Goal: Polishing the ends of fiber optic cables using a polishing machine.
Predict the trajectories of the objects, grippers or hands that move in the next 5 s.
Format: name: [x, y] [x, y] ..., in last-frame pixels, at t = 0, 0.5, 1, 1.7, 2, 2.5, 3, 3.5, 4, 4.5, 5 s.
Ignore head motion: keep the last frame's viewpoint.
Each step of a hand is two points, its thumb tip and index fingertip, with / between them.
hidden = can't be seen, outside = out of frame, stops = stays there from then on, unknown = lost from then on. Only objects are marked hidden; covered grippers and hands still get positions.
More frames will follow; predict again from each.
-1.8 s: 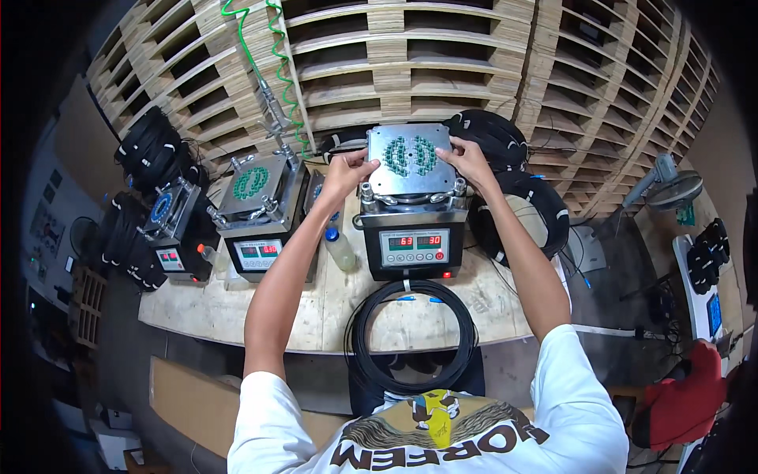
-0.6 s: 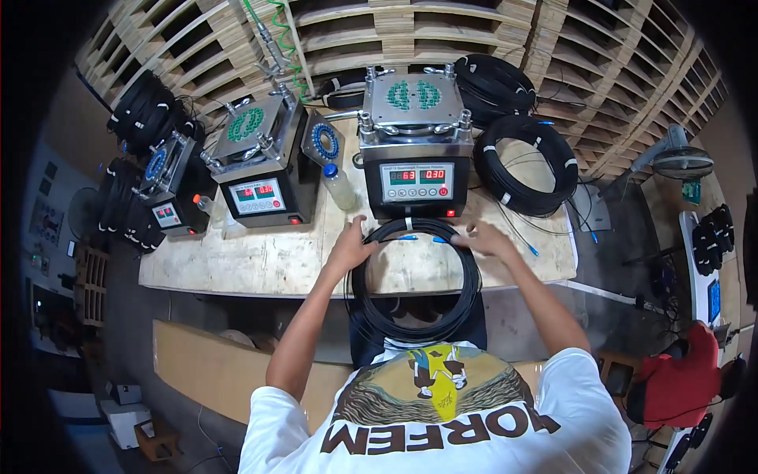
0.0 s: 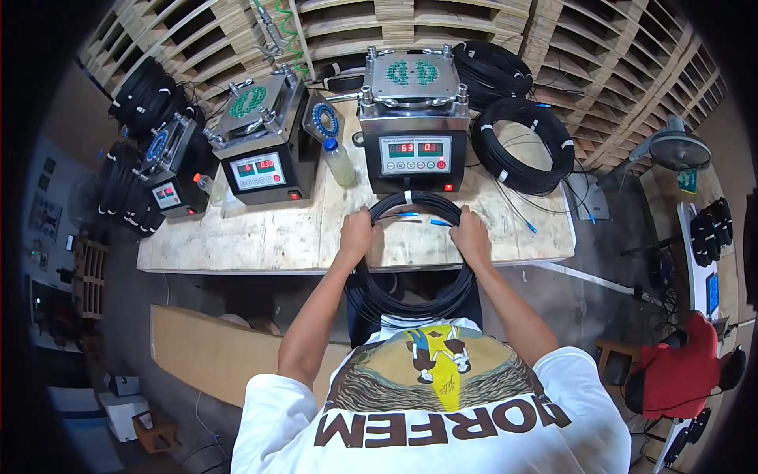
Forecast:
coiled black fiber cable with blue connectors: [415, 255] [391, 253] [224, 142] [224, 147] [222, 150] [230, 146] [238, 139] [236, 140] [241, 141] stops
left hand: [378, 226]/[368, 218] [351, 225]/[343, 210] [202, 133]/[202, 137] [217, 122]/[221, 115] [192, 119]/[198, 109] [229, 86]/[235, 71] [235, 86]/[240, 85] [232, 87]/[239, 87] [231, 90]/[238, 87] [239, 78]/[240, 78] [251, 92]/[253, 85]
right hand: [462, 228]/[467, 215] [436, 227]/[441, 206] [269, 102]/[287, 93] [304, 91]/[306, 83] [330, 56]/[325, 51] [284, 65]/[281, 59] [284, 78]/[283, 79] [278, 79]/[276, 80] [276, 83]/[274, 81] stops

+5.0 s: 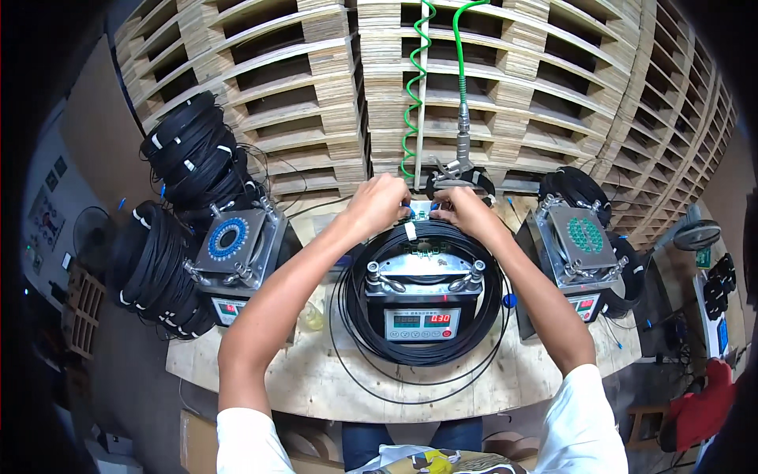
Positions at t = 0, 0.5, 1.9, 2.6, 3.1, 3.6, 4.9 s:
left hand: [407, 212]/[407, 202] [411, 206]/[413, 203] [421, 187]/[419, 196] [417, 188]/[418, 195] [418, 189]/[417, 197] [396, 157]/[408, 162] [357, 174]/[371, 183]
right hand: [436, 213]/[438, 203] [442, 213]/[443, 206] [473, 180]/[471, 180] [463, 174]/[462, 179] [460, 179]/[455, 179] [467, 176]/[470, 174] [459, 203]/[478, 183]

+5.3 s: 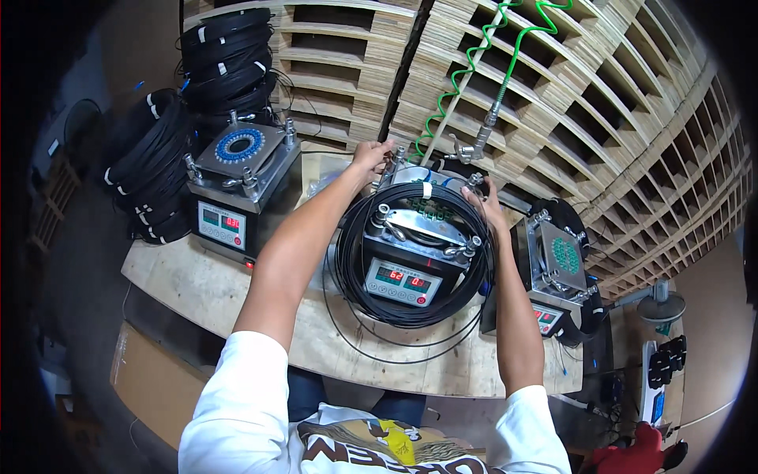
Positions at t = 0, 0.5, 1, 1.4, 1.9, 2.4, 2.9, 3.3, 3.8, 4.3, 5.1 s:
left hand: [394, 137]/[391, 149] [421, 203]/[414, 193] [365, 232]/[377, 225] [362, 226]/[346, 220] [361, 225]/[346, 227] [361, 226]/[347, 228] [360, 226]/[343, 227] [357, 219]/[343, 226] [360, 223]/[344, 229] [360, 237]/[343, 211] [355, 246]/[340, 219]
right hand: [464, 187]/[489, 176] [463, 185]/[484, 175] [460, 181]/[480, 171] [465, 192]/[482, 179] [475, 245]/[475, 230] [445, 262]/[457, 255] [493, 251]/[493, 252] [482, 260]/[488, 256] [477, 260]/[483, 264] [426, 292]/[433, 273] [421, 290]/[427, 273]

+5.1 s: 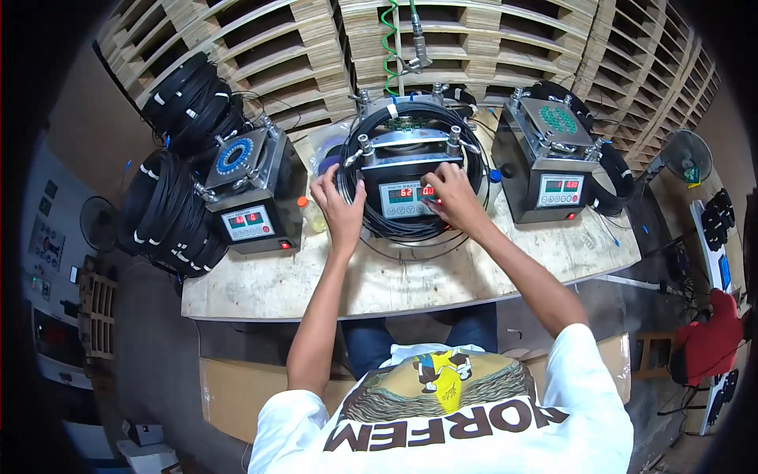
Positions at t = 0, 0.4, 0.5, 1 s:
right hand: [433, 198]/[431, 180] [460, 172]/[494, 153] [461, 173]/[488, 155] [469, 174]/[480, 162]

